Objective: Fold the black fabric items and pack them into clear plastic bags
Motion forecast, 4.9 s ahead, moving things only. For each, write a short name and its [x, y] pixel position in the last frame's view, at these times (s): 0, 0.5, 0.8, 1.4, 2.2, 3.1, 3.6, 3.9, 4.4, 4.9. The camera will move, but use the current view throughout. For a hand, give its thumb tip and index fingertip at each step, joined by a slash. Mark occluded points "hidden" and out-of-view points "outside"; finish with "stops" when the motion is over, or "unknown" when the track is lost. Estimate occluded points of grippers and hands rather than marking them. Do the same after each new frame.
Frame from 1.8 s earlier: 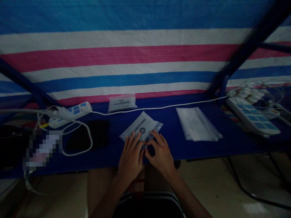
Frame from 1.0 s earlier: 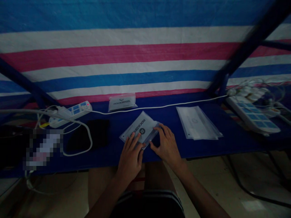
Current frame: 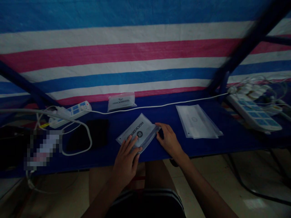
clear Rockbros bag with black fabric inside: [138, 132] [136, 133] [136, 134] [136, 134] [139, 136] [138, 139] [142, 97] [145, 100] stops
left hand: [137, 153]/[142, 149] [134, 155]/[141, 151] [134, 155]/[140, 151] [133, 158]/[140, 152] [141, 150]/[144, 138] [126, 129]/[124, 131] [130, 100]/[131, 97] [138, 109]/[138, 100] [144, 115]/[143, 106] [144, 144]/[146, 131]
right hand: [158, 132]/[155, 124] [158, 132]/[153, 126] [158, 133]/[153, 127] [158, 133]/[152, 128] [161, 128]/[157, 126] [170, 125]/[166, 125] [171, 128]/[166, 127] [170, 128]/[165, 128] [167, 128]/[163, 128] [165, 129]/[160, 130]

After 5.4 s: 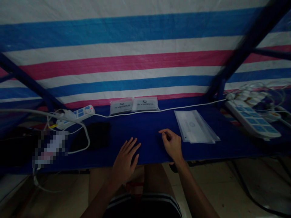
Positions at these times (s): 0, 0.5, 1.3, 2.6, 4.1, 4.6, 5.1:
black fabric balaclava: [100, 136] [100, 136] [108, 141] [140, 136] [142, 138] [139, 141] [142, 145]
left hand: [136, 154]/[141, 144] [123, 162]/[129, 151] [111, 147]/[111, 136] [132, 140]/[137, 135] [131, 138]/[138, 136] [126, 135]/[130, 136] [129, 135]/[130, 134]
right hand: [163, 133]/[159, 134] [162, 133]/[159, 134] [162, 133]/[159, 134] [150, 141]/[147, 136] [155, 137]/[153, 139] [150, 143]/[150, 139] [155, 134]/[158, 138]

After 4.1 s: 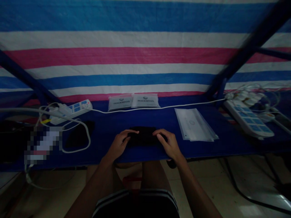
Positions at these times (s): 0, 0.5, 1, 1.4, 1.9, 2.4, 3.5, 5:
black fabric balaclava: [143, 136] [140, 138] [143, 142] [144, 137] [144, 136] [142, 134] [143, 139] [143, 139]
left hand: [132, 135]/[138, 133] [126, 132]/[129, 133] [129, 132]/[129, 131] [135, 139]/[136, 129] [137, 139]/[143, 132] [131, 135]/[137, 130] [138, 136]/[139, 124] [134, 156]/[138, 136]
right hand: [156, 134]/[153, 136] [150, 141]/[151, 136] [156, 131]/[158, 135] [157, 130]/[160, 120] [151, 135]/[149, 125] [154, 135]/[151, 127] [148, 143]/[146, 128] [151, 150]/[153, 129]

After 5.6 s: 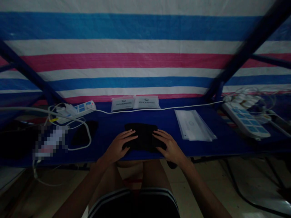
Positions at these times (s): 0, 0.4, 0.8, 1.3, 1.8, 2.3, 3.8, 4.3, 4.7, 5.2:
black fabric balaclava: [143, 137] [143, 139] [143, 138] [144, 135] [143, 136] [143, 136] [143, 134] [143, 133] [142, 129] [142, 127]
left hand: [129, 144]/[139, 137] [130, 142]/[137, 138] [135, 130]/[132, 134] [135, 118]/[135, 121] [132, 114]/[132, 113] [150, 141]/[148, 127] [140, 139]/[143, 127] [139, 138]/[142, 127] [126, 124]/[124, 115] [123, 120]/[123, 119]
right hand: [157, 145]/[151, 135] [154, 136]/[152, 138] [155, 124]/[159, 133] [154, 125]/[155, 125] [154, 125]/[156, 118] [147, 131]/[146, 121] [149, 137]/[157, 126] [149, 134]/[153, 121] [155, 125]/[160, 115] [160, 122]/[160, 121]

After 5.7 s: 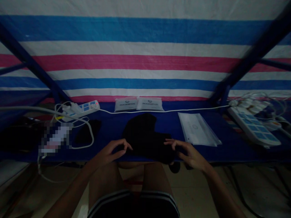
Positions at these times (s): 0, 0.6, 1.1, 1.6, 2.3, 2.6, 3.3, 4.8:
black fabric balaclava: [145, 139] [145, 140] [148, 132] [145, 136] [145, 135] stops
left hand: [128, 150]/[127, 150] [140, 135]/[142, 125] [142, 136]/[138, 119] [141, 145]/[141, 130] [140, 143]/[139, 128] [138, 140]/[138, 125] [143, 143]/[144, 130] [139, 133]/[138, 121]
right hand: [173, 150]/[174, 150] [153, 120]/[155, 116] [152, 101]/[152, 99] [145, 131]/[147, 119] [136, 120]/[138, 109] [146, 140]/[149, 125] [146, 137]/[150, 124] [148, 134]/[155, 121]

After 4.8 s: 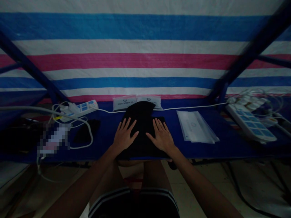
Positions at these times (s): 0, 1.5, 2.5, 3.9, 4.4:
left hand: [137, 132]/[136, 120] [131, 132]/[128, 120] [126, 133]/[130, 127] [123, 159]/[130, 145] [120, 161]/[130, 149]
right hand: [147, 133]/[153, 120] [155, 132]/[161, 121] [163, 132]/[162, 124] [162, 157]/[159, 140] [168, 157]/[159, 143]

